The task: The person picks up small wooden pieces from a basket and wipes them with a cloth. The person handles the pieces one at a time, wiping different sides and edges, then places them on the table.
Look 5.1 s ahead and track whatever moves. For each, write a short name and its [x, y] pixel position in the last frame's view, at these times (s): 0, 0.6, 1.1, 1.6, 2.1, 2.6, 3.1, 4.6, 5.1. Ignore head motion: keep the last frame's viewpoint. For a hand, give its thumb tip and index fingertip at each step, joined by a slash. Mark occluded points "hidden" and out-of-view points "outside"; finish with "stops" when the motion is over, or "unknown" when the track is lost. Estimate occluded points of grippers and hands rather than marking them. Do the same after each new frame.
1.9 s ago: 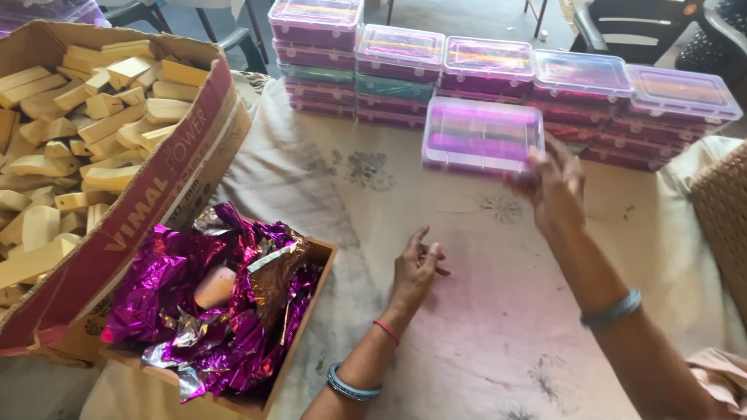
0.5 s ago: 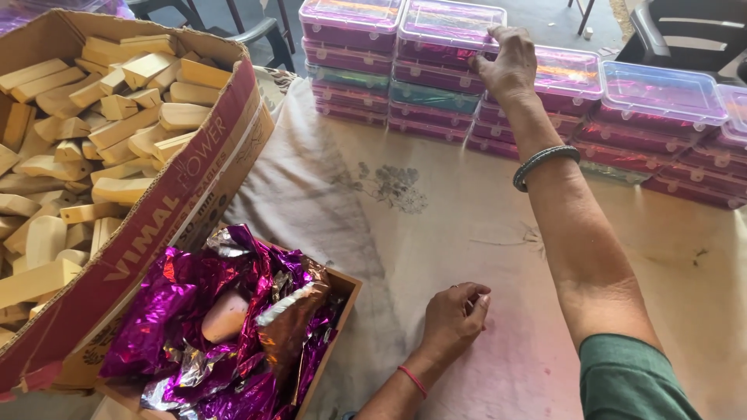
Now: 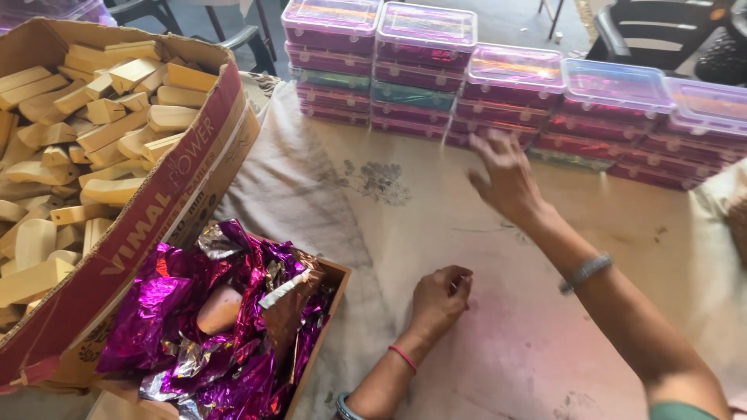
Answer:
slotted wooden piece: hidden hidden hidden hidden hidden hidden hidden outside [612, 276]
slotted wooden piece: hidden hidden hidden hidden hidden hidden hidden outside [616, 308]
left hand: [470, 277]/[471, 275] [481, 292]/[480, 286] [480, 300]/[478, 292] [469, 304]/[468, 294] [439, 316]/[437, 283] [432, 312]/[430, 280] [435, 312]/[433, 276] [523, 315]/[526, 283] [536, 294]/[533, 273]
right hand: [468, 173]/[473, 137] [720, 412]/outside outside outside outside outside outside outside [615, 317]/[624, 272]

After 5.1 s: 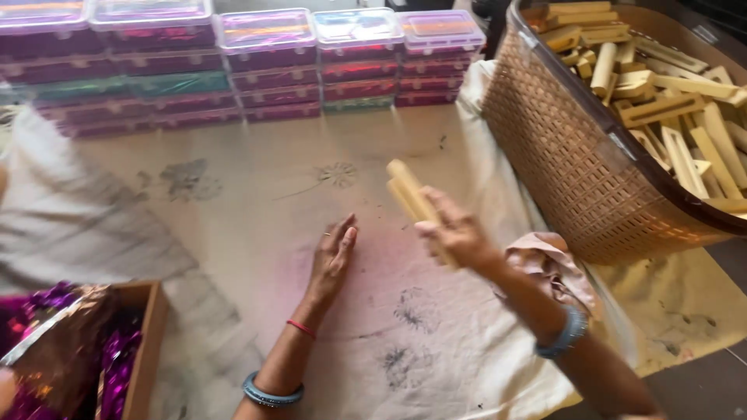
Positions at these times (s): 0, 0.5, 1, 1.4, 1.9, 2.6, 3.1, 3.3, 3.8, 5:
pale pink cloth: [551, 268] [551, 268] [562, 281] [543, 273] [330, 218] [320, 246] [333, 207] [301, 261] [331, 202] [312, 237]
slotted wooden piece: [413, 196] [346, 240] [345, 236] [344, 234] [333, 231] [317, 209] [331, 225] [294, 214] [339, 242] [317, 246]
slotted wooden piece: [418, 219] [390, 222] [422, 214] stops
left hand: [356, 232]/[355, 216] [337, 228]/[344, 211] [328, 227]/[343, 209] [329, 223]/[346, 209] [327, 221]/[339, 208] [313, 210]/[319, 191] [329, 211]/[345, 203] [286, 205]/[297, 187] [317, 216]/[349, 214] [305, 207]/[304, 182]
right hand: [422, 227]/[423, 190] [401, 229]/[409, 200] [533, 285]/[553, 262] [546, 255]/[554, 236] [336, 205]/[340, 193] [321, 246]/[321, 230] [338, 208]/[340, 191] [314, 261]/[308, 243] [338, 210]/[340, 194] [325, 240]/[322, 237]

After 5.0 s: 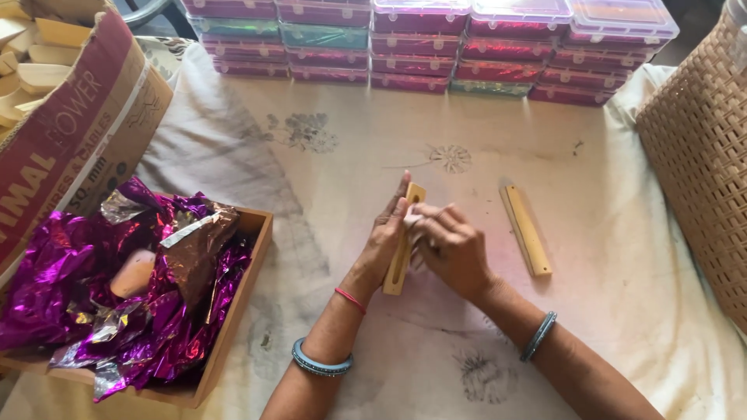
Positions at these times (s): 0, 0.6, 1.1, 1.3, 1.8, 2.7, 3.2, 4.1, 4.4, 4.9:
pale pink cloth: [417, 231] [394, 255] [420, 213] [395, 243] [444, 203] [460, 211] [435, 210] [488, 221] [427, 247] [473, 221]
slotted wooden piece: [403, 239] [390, 230] [411, 246] [392, 253] [431, 250] [396, 210] [428, 225] [460, 232] [428, 209] [408, 208]
left hand: [401, 198]/[404, 172] [373, 197]/[379, 178] [405, 211]/[436, 206] [379, 202]/[388, 179] [436, 225]/[448, 212] [374, 198]/[393, 180] [414, 214]/[436, 207] [459, 242]/[466, 236] [413, 213]/[437, 210] [409, 212]/[409, 204]
right hand: [414, 235]/[412, 232] [396, 262]/[394, 246] [416, 231]/[420, 204] [386, 270]/[390, 233] [433, 211]/[439, 191] [442, 228]/[445, 205] [420, 216]/[430, 193] [492, 183]/[489, 169] [429, 230]/[438, 214] [466, 214]/[471, 198]

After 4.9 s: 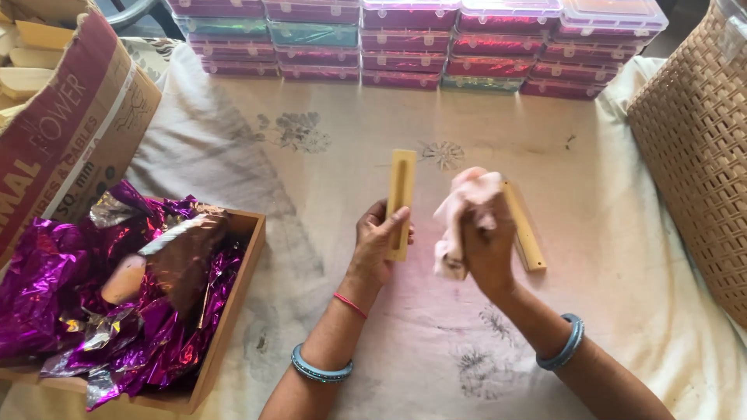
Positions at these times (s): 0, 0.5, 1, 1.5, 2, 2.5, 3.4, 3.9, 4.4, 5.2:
pale pink cloth: [465, 217] [421, 227] [460, 223] [436, 242] [399, 256] [409, 247] [484, 212] [437, 253] [427, 262] [411, 283]
slotted wooden piece: [400, 205] [421, 212] [441, 214] [407, 214] [410, 214] [417, 208] [442, 235] [424, 210] [409, 205] [423, 216]
left hand: [401, 209]/[401, 201] [409, 214]/[434, 220] [435, 223]/[444, 202] [394, 204]/[404, 186] [367, 202]/[406, 180] [382, 210]/[428, 211] [449, 237]/[459, 224] [418, 211]/[432, 203] [413, 209]/[421, 210] [410, 206]/[424, 218]
right hand: [458, 209]/[463, 193] [426, 227]/[416, 201] [459, 200]/[468, 178] [436, 227]/[443, 202] [395, 271]/[401, 243] [407, 248]/[404, 228] [485, 188]/[473, 188] [423, 236]/[439, 220] [417, 251]/[423, 234] [407, 276]/[402, 260]

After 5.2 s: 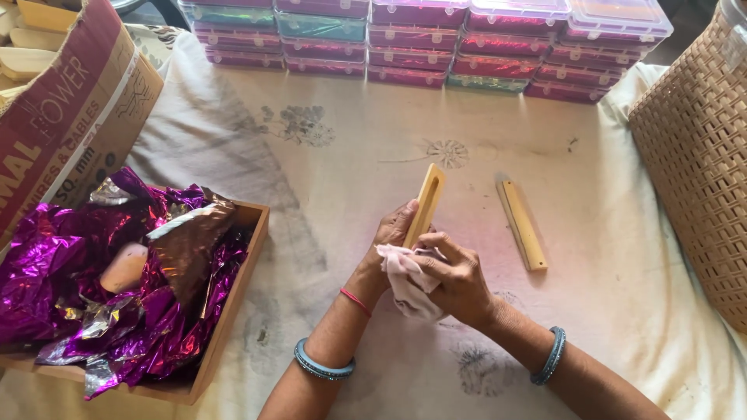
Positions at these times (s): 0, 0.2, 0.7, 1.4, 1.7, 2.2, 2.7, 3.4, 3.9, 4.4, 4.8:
pale pink cloth: [410, 278] [432, 247] [477, 204] [419, 246] [461, 215] [407, 254] [419, 273] [448, 237] [465, 223] [437, 240] [436, 241]
slotted wooden piece: [423, 211] [431, 224] [420, 211] [430, 215] [429, 260] [401, 204] [406, 221] [420, 267] [424, 244] [411, 242] [410, 243]
left hand: [410, 201]/[423, 213] [422, 207]/[438, 217] [420, 207]/[432, 202] [397, 197]/[439, 203] [456, 236]/[461, 233] [392, 190]/[415, 191] [394, 193]/[419, 205] [430, 217]/[443, 206] [428, 209]/[441, 219] [415, 206]/[430, 206] [419, 210]/[430, 200]
right hand: [405, 270]/[401, 255] [423, 236]/[429, 220] [490, 185]/[493, 179] [414, 237]/[417, 203] [464, 196]/[471, 203] [401, 264]/[412, 216] [407, 268]/[418, 255] [441, 221]/[446, 207] [467, 201]/[480, 188] [436, 237]/[429, 222] [423, 255]/[418, 233]

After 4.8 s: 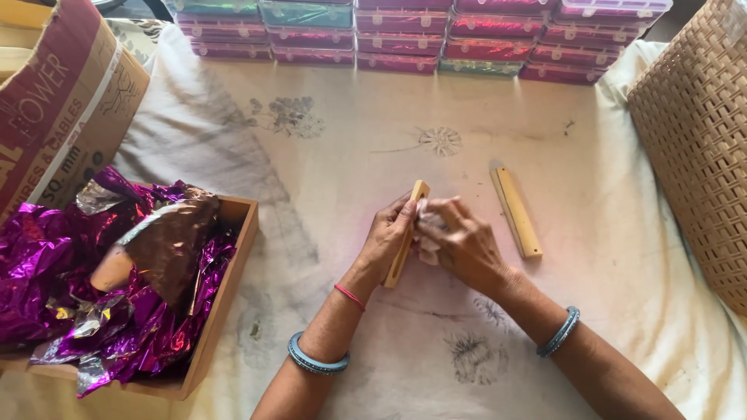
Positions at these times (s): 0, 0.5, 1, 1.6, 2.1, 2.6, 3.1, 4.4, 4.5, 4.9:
pale pink cloth: [431, 231] [405, 244] [444, 249] [431, 316] [423, 320] [398, 256] [396, 237] [412, 235] [421, 197] [435, 173]
slotted wooden piece: [405, 234] [386, 215] [419, 261] [358, 205] [358, 215] [370, 212] [380, 205] [420, 218] [415, 233] [409, 225]
left hand: [412, 201]/[425, 190] [369, 180]/[393, 195] [423, 206]/[441, 233] [335, 175]/[340, 158] [328, 180]/[327, 160] [336, 183]/[352, 164] [361, 181]/[373, 159] [390, 193]/[426, 190] [392, 195]/[434, 216] [402, 192]/[422, 223]
right hand: [418, 246]/[412, 224] [414, 259]/[398, 243] [444, 212]/[436, 195] [394, 278]/[371, 253] [414, 350]/[396, 284] [405, 258]/[411, 233] [390, 222]/[411, 207] [410, 229]/[414, 205] [420, 187]/[439, 160] [448, 175]/[450, 143]

